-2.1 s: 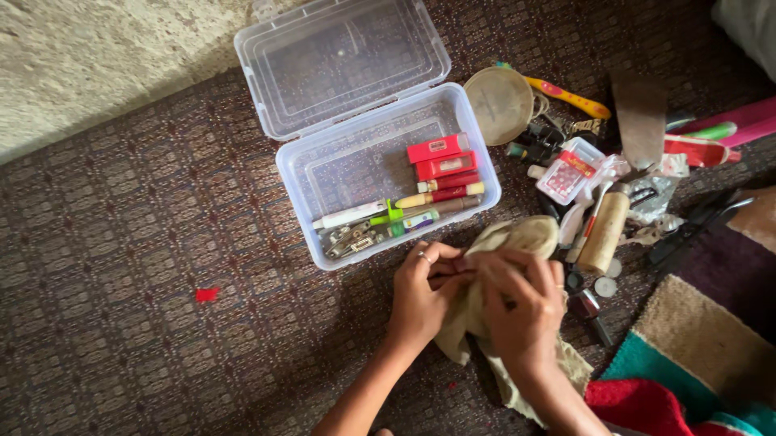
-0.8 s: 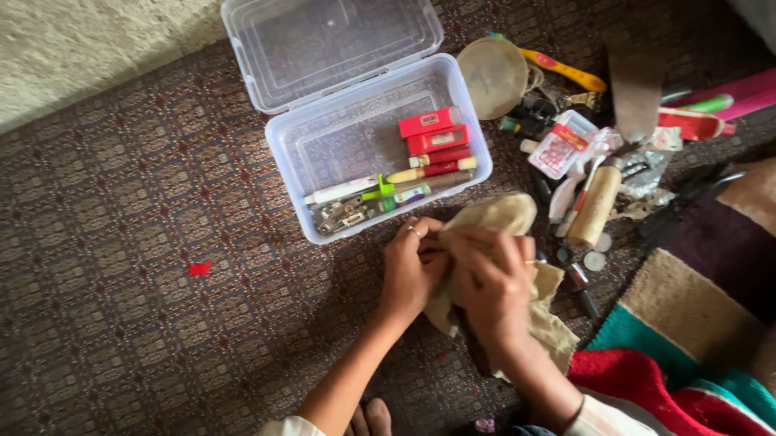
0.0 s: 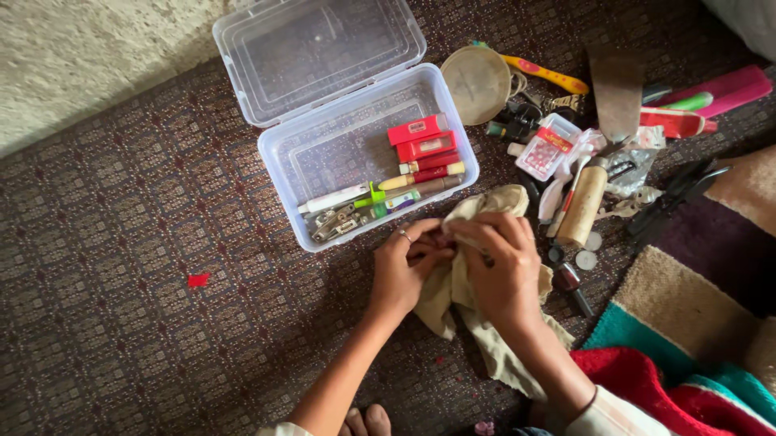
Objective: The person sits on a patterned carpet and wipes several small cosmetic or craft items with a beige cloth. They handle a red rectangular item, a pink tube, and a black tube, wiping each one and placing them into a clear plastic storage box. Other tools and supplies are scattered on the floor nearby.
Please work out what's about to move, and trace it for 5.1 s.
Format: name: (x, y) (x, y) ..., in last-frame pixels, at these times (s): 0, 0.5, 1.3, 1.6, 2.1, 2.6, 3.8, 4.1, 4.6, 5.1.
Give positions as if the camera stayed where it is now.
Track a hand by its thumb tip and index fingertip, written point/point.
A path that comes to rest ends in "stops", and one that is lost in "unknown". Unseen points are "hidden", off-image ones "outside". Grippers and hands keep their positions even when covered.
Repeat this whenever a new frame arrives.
pink nail polish bottle with black cap: (440, 241) (432, 238) (437, 238) (441, 235) (445, 235) (444, 230) (457, 179) (450, 213) (457, 214) (448, 219)
left hand: (446, 251)/(443, 223) (438, 247)/(441, 227) (445, 248)/(444, 230) (446, 250)/(445, 229) (449, 249)/(449, 230) (446, 245)/(447, 228) (436, 189)/(443, 173) (445, 216)/(447, 212) (437, 211)/(437, 225) (439, 217)/(441, 226)
right hand: (466, 243)/(456, 225) (451, 246)/(453, 231) (459, 238)/(455, 225) (465, 237)/(462, 220) (468, 233)/(466, 220) (474, 234)/(476, 219) (480, 236)/(486, 211) (484, 224)/(494, 203) (495, 244)/(499, 225) (467, 246)/(460, 217)

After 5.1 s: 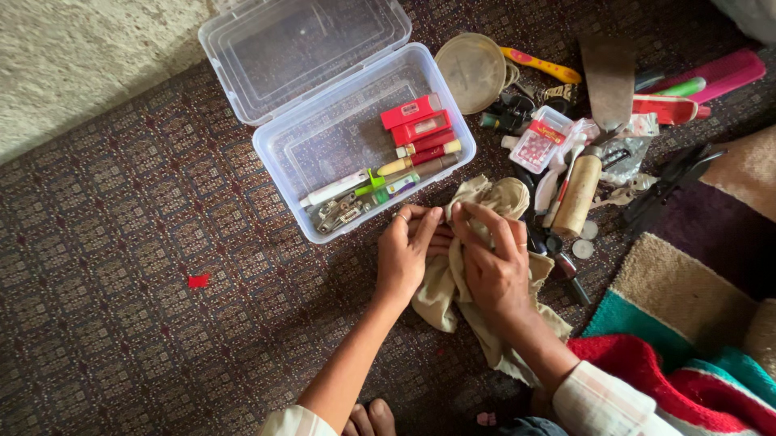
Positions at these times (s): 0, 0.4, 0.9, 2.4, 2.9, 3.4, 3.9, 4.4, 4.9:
pink nail polish bottle with black cap: (444, 216) (448, 204) (447, 200) (444, 204) (443, 208) (439, 203) (444, 225) (448, 211) (455, 225)
left hand: (435, 214)/(438, 223) (428, 211)/(433, 217) (433, 214)/(431, 218) (427, 215)/(428, 220) (436, 217)/(437, 221) (414, 210)/(428, 217) (434, 223)/(445, 232) (426, 215)/(437, 217) (450, 239)/(441, 222)
right hand: (463, 240)/(455, 211) (509, 242)/(509, 220) (454, 254)/(445, 220) (464, 243)/(458, 218) (467, 227)/(459, 191) (479, 220)/(486, 180) (438, 248)/(455, 199) (466, 242)/(467, 216) (481, 227)/(493, 213)

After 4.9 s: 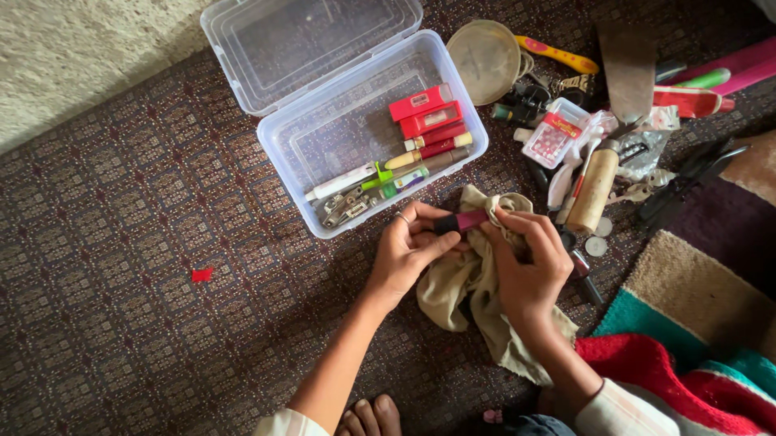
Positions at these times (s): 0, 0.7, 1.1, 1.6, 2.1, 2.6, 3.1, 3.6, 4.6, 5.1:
pink nail polish bottle with black cap: (462, 222) (446, 218) (445, 217) (446, 217) (445, 228) (442, 226) (451, 228) (446, 214) (437, 234) (437, 223)
beige cloth: (480, 274) (483, 269) (479, 267) (480, 267) (476, 279) (473, 280) (472, 284) (481, 263) (475, 285) (464, 271)
left hand: (457, 236)/(448, 219) (426, 220)/(442, 212) (433, 224)/(444, 211) (432, 224)/(443, 209) (433, 227)/(447, 226) (439, 234)/(445, 220) (434, 222)/(446, 250) (437, 229)/(439, 225) (441, 242)/(446, 230) (435, 237)/(431, 211)
right hand: (489, 224)/(501, 209) (497, 230)/(516, 215) (471, 224)/(481, 206) (503, 211)/(514, 204) (465, 225)/(470, 211) (474, 197)/(477, 219) (483, 213)/(481, 230) (544, 186)/(497, 190) (458, 190)/(466, 219) (508, 199)/(496, 200)

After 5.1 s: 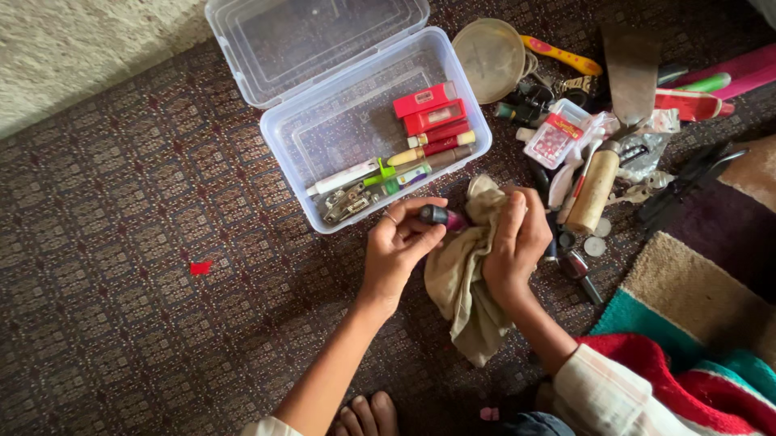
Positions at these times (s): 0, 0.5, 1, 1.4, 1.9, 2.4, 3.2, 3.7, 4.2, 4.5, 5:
pink nail polish bottle with black cap: (445, 218) (425, 221) (447, 223) (439, 219) (427, 213) (427, 225) (432, 228) (444, 204) (442, 216) (442, 218) (439, 207)
left hand: (444, 232)/(440, 206) (430, 234)/(431, 212) (451, 233)/(446, 212) (430, 232)/(442, 207) (441, 218)/(418, 195) (423, 230)/(420, 204) (438, 243)/(429, 216) (442, 215)/(433, 204) (433, 221)/(438, 211) (438, 227)/(441, 219) (426, 210)/(436, 209)
right hand: (517, 196)/(504, 197) (443, 225)/(447, 205) (485, 218)/(486, 201) (462, 219)/(468, 196) (484, 208)/(500, 203) (452, 236)/(460, 211) (444, 220)/(456, 202) (515, 185)/(504, 190) (452, 224)/(464, 197) (477, 213)/(465, 201) (487, 226)/(505, 191)

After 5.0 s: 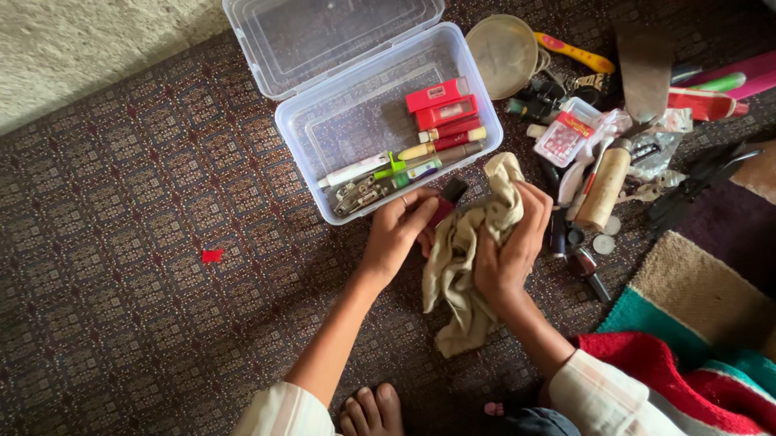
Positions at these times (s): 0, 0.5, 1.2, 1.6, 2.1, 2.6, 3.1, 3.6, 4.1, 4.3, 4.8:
pink nail polish bottle with black cap: (446, 202) (450, 201) (464, 214) (465, 222) (467, 226) (455, 219) (470, 223) (466, 213) (491, 224) (484, 220) (469, 211)
beige cloth: (467, 257) (462, 267) (474, 271) (471, 269) (470, 278) (464, 285) (467, 278) (471, 266) (472, 275) (470, 275) (477, 256)
left hand: (434, 205)/(444, 204) (446, 213)/(448, 208) (439, 200)/(456, 215) (444, 182)/(443, 234) (442, 184)/(445, 234) (442, 205)/(434, 204) (448, 190)/(453, 238) (447, 189)/(452, 226) (476, 213)/(469, 247) (485, 210)/(480, 243) (443, 200)/(455, 237)
right hand: (494, 222)/(514, 187) (458, 230)/(468, 209) (485, 222)/(484, 198) (488, 233)/(497, 207) (494, 215)/(482, 223) (478, 197)/(456, 224) (497, 195)/(478, 215) (482, 175)/(473, 189) (514, 163)/(501, 172) (526, 151)/(530, 198) (552, 142)/(534, 163)

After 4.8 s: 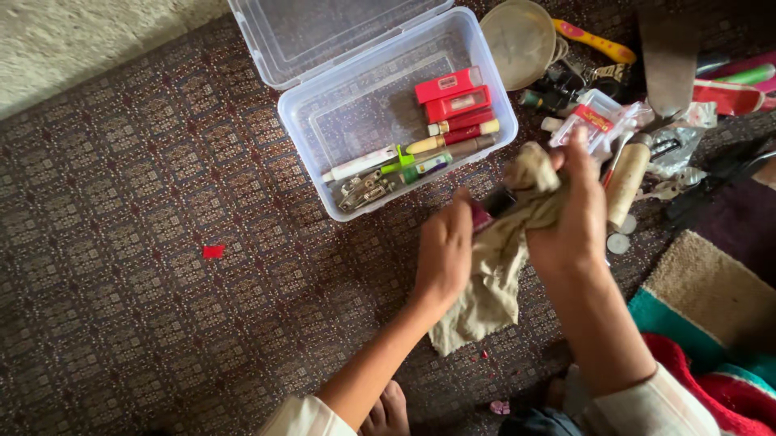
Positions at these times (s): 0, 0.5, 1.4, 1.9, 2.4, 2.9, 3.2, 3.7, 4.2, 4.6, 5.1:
pink nail polish bottle with black cap: (487, 210) (478, 213) (469, 210) (463, 218) (465, 213) (459, 205) (463, 217) (454, 213) (450, 208) (455, 214) (417, 137)
beige cloth: (497, 257) (483, 273) (481, 272) (476, 276) (480, 274) (474, 281) (476, 283) (470, 284) (468, 276) (481, 267) (475, 271)
left hand: (460, 197)/(472, 236) (461, 203)/(456, 213) (459, 208)/(457, 199) (466, 233)/(460, 205) (466, 230)/(469, 201) (454, 219)/(450, 185) (463, 217)/(462, 192) (461, 219)/(448, 198) (459, 214)/(442, 200) (469, 221)/(455, 203) (436, 143)/(411, 125)
right hand: (582, 138)/(562, 160) (506, 196)/(499, 204) (491, 217)/(496, 203) (478, 221)/(485, 200) (515, 221)/(536, 209) (469, 255)/(479, 222) (478, 238)/(495, 228) (483, 260)/(483, 229) (496, 242)/(500, 211) (519, 166)/(525, 136) (505, 169)/(521, 142)

